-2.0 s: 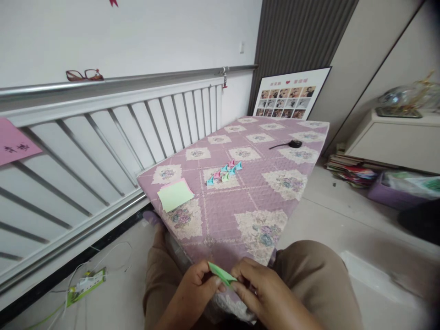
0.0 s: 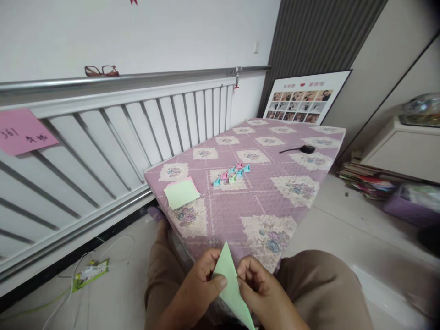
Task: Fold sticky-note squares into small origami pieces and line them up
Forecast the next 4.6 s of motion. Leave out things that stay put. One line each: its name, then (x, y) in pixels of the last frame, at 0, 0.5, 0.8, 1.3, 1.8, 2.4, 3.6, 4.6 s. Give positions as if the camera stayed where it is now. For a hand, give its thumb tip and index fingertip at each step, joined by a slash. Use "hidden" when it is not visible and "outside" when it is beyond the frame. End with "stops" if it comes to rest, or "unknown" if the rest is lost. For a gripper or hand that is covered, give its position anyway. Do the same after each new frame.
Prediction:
folded light green paper: (230, 285) (227, 286) (226, 288) (238, 304) (246, 309) (239, 289) (241, 284) (244, 282)
left hand: (229, 280)/(230, 263) (224, 278)/(226, 256) (224, 279)/(229, 257) (229, 293)/(245, 275) (232, 297)/(239, 290) (229, 299)/(224, 296) (231, 291)/(226, 290) (231, 288)/(231, 286)
right hand: (231, 277)/(242, 283) (233, 284)/(230, 295) (235, 294)/(224, 301) (239, 302)/(239, 311) (238, 299)/(244, 304) (251, 295)/(243, 296) (250, 316)/(240, 314) (256, 319)/(253, 311)

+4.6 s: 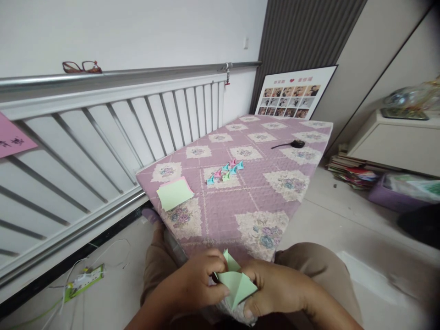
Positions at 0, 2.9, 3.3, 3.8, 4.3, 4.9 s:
folded light green paper: (236, 282) (232, 261) (233, 248) (239, 227) (242, 217) (244, 210)
left hand: (224, 290)/(224, 288) (228, 274)/(219, 285) (228, 261)/(225, 268) (229, 220)/(227, 227) (233, 208)/(230, 216) (247, 211)/(242, 216)
right hand: (249, 320)/(246, 311) (234, 241)/(236, 252) (236, 232)/(241, 244) (239, 213)/(244, 221) (241, 204)/(244, 212) (249, 196)/(248, 203)

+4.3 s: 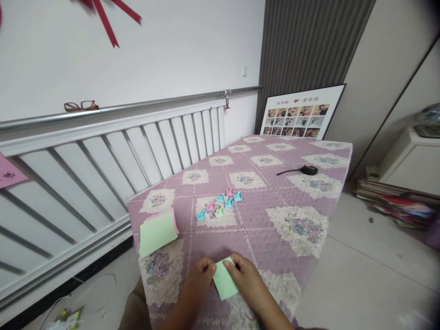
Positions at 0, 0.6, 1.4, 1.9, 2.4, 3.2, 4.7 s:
folded light green paper: (226, 279) (230, 267) (223, 255) (224, 258) (226, 259) (232, 269) (230, 276)
left hand: (217, 263)/(213, 274) (234, 271)/(229, 275) (228, 262)/(226, 263) (229, 264)/(226, 267) unknown
right hand: (224, 260)/(229, 271) (235, 249)/(236, 258) (229, 261)/(234, 272) (231, 259)/(236, 270) (236, 257)/(239, 267) (230, 268)/(225, 264) (231, 259)/(238, 271)

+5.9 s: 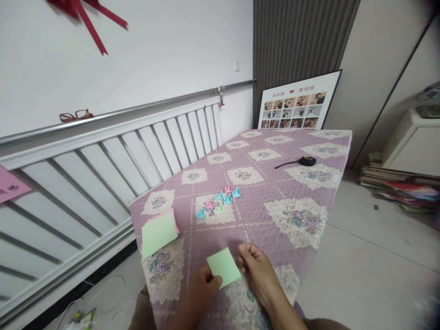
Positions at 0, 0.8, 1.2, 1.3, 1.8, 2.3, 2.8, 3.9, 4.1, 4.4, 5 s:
folded light green paper: (223, 268) (217, 253) (219, 255) (219, 259) (216, 270) stops
left hand: (222, 279)/(223, 277) (223, 271)/(222, 276) (224, 275)/(224, 280) (224, 277)/(224, 282) (205, 284)/(206, 290) (218, 294)/(227, 285) (210, 275)/(209, 256) (212, 277)/(211, 258) (213, 278)/(213, 259) (212, 276)/(213, 255) (212, 278)/(213, 253)
right hand: (238, 244)/(237, 251) (224, 256)/(231, 268) (230, 251)/(232, 261) (228, 252)/(228, 258) (225, 264)/(225, 268) (229, 262)/(225, 256) (224, 267)/(222, 259) stops

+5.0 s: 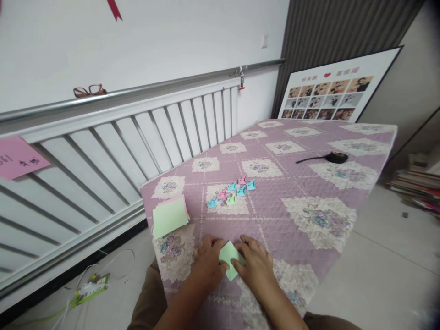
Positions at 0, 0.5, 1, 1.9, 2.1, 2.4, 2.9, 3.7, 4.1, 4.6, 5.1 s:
left hand: (224, 267)/(225, 243) (224, 269)/(226, 246) (226, 269)/(224, 249) (220, 255)/(221, 259) (221, 255)/(222, 258) (220, 258)/(220, 261) (220, 262)/(219, 265) (221, 268)/(226, 264) (221, 270)/(224, 266) (207, 261)/(216, 254) (218, 275)/(228, 264)
right hand: (237, 259)/(234, 250) (239, 259)/(235, 248) (239, 257)/(236, 255) (237, 257)/(238, 263) (237, 258)/(239, 264) (240, 259)/(241, 268) (241, 265)/(241, 273) (243, 270)/(238, 270) (236, 278)/(225, 264) stops

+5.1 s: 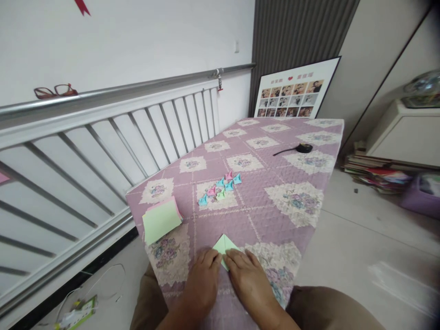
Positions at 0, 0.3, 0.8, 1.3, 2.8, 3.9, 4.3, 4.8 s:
left hand: (216, 267)/(223, 255) (219, 269)/(229, 257) (220, 270)/(231, 254) (221, 270)/(230, 256) (217, 265)/(226, 253) (215, 281)/(229, 261) (217, 279)/(229, 266) (213, 282)/(228, 267)
right hand: (233, 267)/(221, 257) (241, 265)/(232, 258) (231, 246)/(229, 239) (233, 246)/(233, 248) (236, 253)/(233, 259) (231, 246)/(234, 226) (237, 246)/(240, 228) (232, 247)/(232, 233)

